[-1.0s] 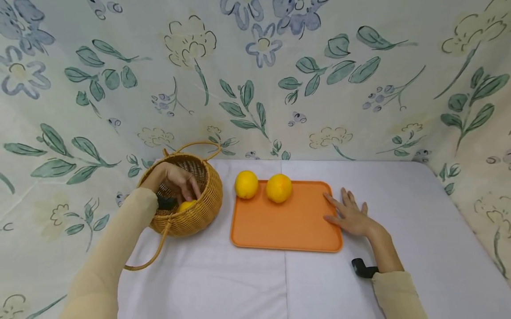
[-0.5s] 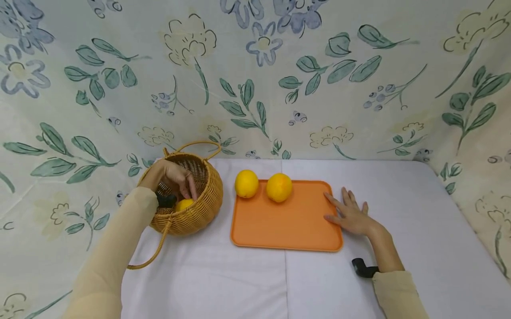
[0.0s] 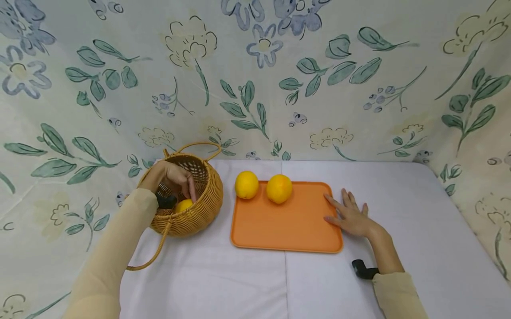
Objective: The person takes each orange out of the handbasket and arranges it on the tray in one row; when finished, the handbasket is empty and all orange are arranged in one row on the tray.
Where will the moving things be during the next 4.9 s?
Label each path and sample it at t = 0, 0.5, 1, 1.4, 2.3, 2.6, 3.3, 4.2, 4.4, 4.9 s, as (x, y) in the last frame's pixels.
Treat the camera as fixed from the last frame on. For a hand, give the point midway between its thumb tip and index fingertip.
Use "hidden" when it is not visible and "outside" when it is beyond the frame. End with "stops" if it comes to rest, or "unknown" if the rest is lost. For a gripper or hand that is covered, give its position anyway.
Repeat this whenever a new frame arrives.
yellow orange: (184, 207) (185, 207) (183, 203) (187, 194) (186, 187) (188, 189) (191, 190) (190, 186) (189, 182) (180, 168)
left hand: (195, 201) (194, 204) (193, 199) (193, 189) (196, 181) (195, 184) (197, 184) (196, 181) (195, 177) (184, 162)

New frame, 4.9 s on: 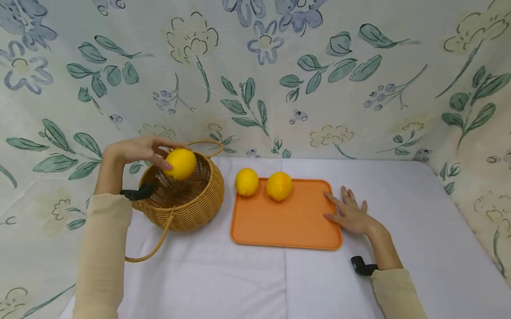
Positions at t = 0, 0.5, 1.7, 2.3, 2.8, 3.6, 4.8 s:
yellow orange: (180, 164) (217, 158) (322, 201) (304, 189) (302, 188) (296, 186) (295, 185)
yellow orange: (279, 186) (279, 186) (279, 186) (270, 183) stops
left hand: (184, 158) (218, 152) (330, 198) (313, 187) (311, 185) (301, 183) unknown

